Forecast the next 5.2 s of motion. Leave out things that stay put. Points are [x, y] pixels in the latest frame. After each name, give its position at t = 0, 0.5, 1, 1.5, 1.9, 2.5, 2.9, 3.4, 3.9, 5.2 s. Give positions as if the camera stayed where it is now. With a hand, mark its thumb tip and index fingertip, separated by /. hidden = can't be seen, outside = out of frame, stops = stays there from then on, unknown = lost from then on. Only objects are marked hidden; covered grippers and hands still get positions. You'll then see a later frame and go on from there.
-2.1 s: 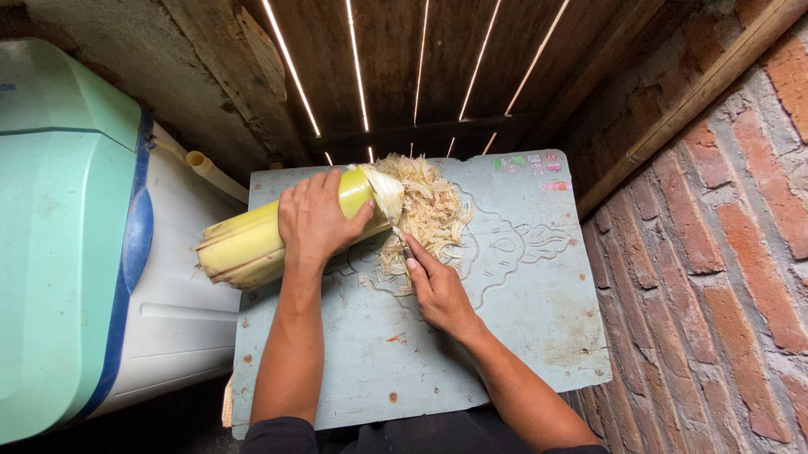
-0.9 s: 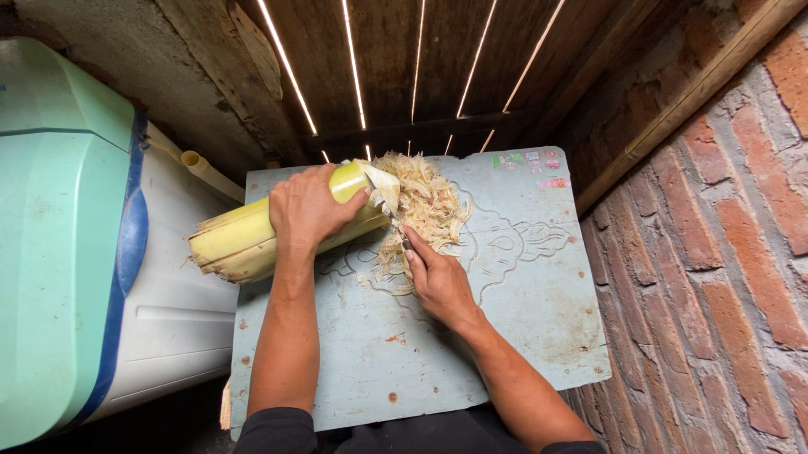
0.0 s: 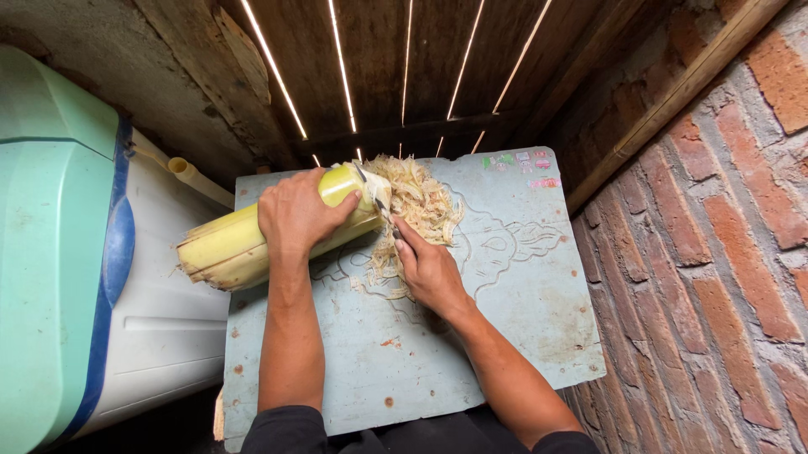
small kitchen knife: [386, 217] [390, 209] [397, 218] [399, 212] [392, 202] [398, 226] [384, 229] [369, 209] [367, 200] [372, 204]
right hand: [400, 243]/[396, 215] [402, 236]/[398, 209] [408, 243]/[405, 218] [410, 236]/[406, 213] [403, 225]/[402, 204] [409, 247]/[404, 219] [405, 262]/[399, 232] [391, 238]/[382, 211] [388, 227]/[379, 200] [397, 230]/[386, 207]

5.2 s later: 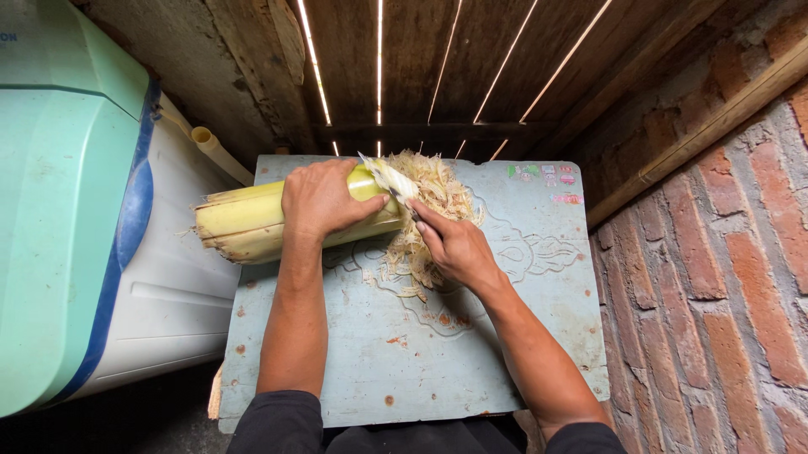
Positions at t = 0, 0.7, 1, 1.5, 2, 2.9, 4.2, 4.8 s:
small kitchen knife: [399, 198] [407, 192] [419, 216] [414, 197] [410, 218] [411, 215] [395, 193] [404, 191]
right hand: [421, 227]/[412, 203] [426, 216]/[418, 194] [438, 243]/[430, 218] [428, 215]/[419, 192] [433, 251]/[425, 221] [428, 242]/[420, 213] [411, 217]/[405, 190] [421, 217]/[415, 190]

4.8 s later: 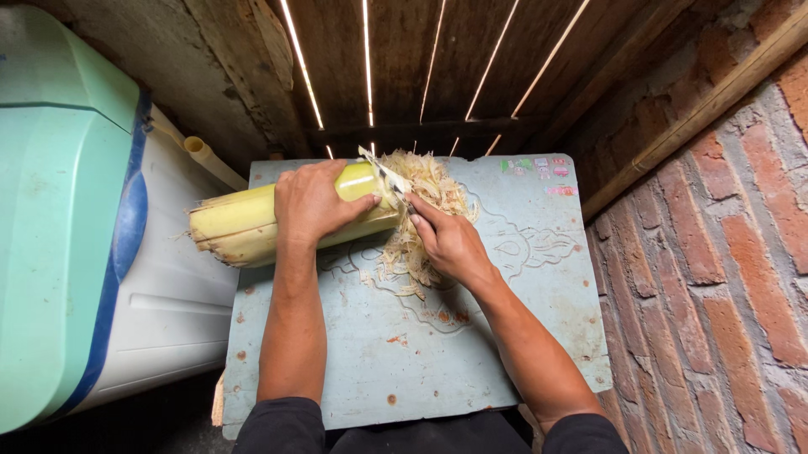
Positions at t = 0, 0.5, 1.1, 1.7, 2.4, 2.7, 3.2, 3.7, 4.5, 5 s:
yellow-green banana stem: [268, 221] [269, 222] [272, 214] [273, 201] stops
small kitchen knife: [396, 190] [412, 197] [420, 229] [416, 229] [412, 220] [401, 206] [398, 201] [406, 194] [400, 202] [398, 194]
left hand: [380, 200]/[348, 165] [380, 199]/[348, 168] [376, 228]/[345, 157] [378, 216]/[343, 166] [381, 207]/[342, 168] [383, 206]/[341, 167] [385, 207]/[342, 164] [384, 209]/[340, 166] [375, 193]/[342, 164] [375, 194]/[342, 166]
right hand: [414, 215]/[408, 189] [425, 214]/[419, 191] [431, 246]/[422, 222] [433, 257]/[424, 228] [426, 245]/[419, 217] [419, 236]/[413, 212] [414, 228]/[409, 203] [420, 217]/[416, 193] [416, 225]/[409, 202] [417, 218]/[412, 199]

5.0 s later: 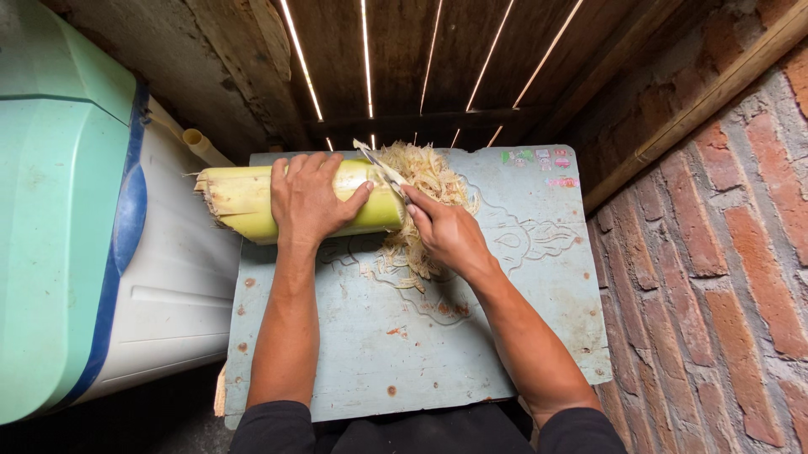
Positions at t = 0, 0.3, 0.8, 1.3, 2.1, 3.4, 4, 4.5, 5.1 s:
small kitchen knife: [394, 185] [406, 203] [407, 209] [402, 208] [397, 197] [411, 215] [386, 185] [388, 182] [394, 173]
right hand: [414, 209]/[409, 190] [424, 225]/[416, 201] [427, 239]/[421, 213] [422, 236]/[414, 211] [418, 227]/[411, 203] [428, 240]/[421, 212] [404, 209]/[398, 186] [405, 203]/[399, 181] [411, 191]/[407, 170]

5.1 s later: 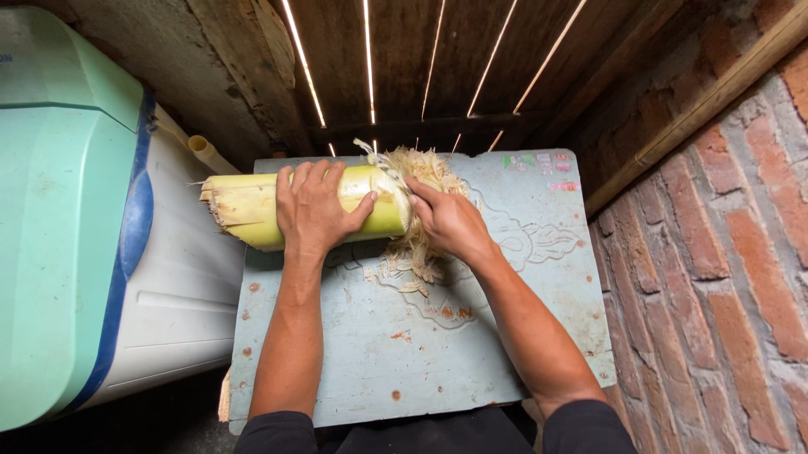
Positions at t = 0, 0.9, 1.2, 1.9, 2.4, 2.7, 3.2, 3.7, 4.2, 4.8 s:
small kitchen knife: [396, 180] [408, 223] [387, 196] [390, 200] [386, 196] [397, 204] [404, 205] [415, 214] [416, 219] [407, 221]
left hand: [376, 194]/[340, 165] [371, 186]/[337, 166] [369, 186]/[337, 166] [367, 189]/[339, 167] [366, 190]/[338, 169] [367, 191]/[338, 169] [367, 190]/[338, 169] [368, 189]/[339, 169] [367, 190]/[340, 169] [385, 209]/[343, 162]
right hand: [413, 198]/[409, 178] [421, 249]/[415, 221] [405, 224]/[399, 199] [406, 228]/[401, 202] [402, 223]/[397, 197] [412, 230]/[408, 206] [418, 229]/[416, 207] [424, 236]/[422, 212] [428, 242]/[427, 217] [427, 252]/[422, 226]

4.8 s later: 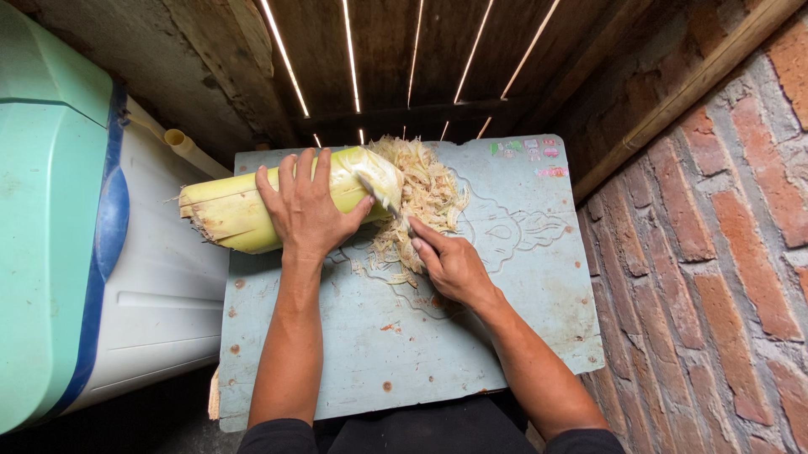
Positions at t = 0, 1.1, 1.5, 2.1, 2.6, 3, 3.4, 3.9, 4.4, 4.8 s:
small kitchen knife: [394, 212] [398, 206] [402, 208] [404, 207] [405, 207] [396, 196] [386, 184] [387, 180] [407, 216] [405, 204]
right hand: [416, 243]/[410, 217] [419, 235]/[411, 209] [421, 233]/[414, 208] [426, 234]/[420, 211] [427, 233]/[420, 209] [417, 223]/[408, 200] [407, 212]/[400, 188] [405, 203]/[400, 181] [427, 242]/[422, 217] [419, 230]/[415, 206]

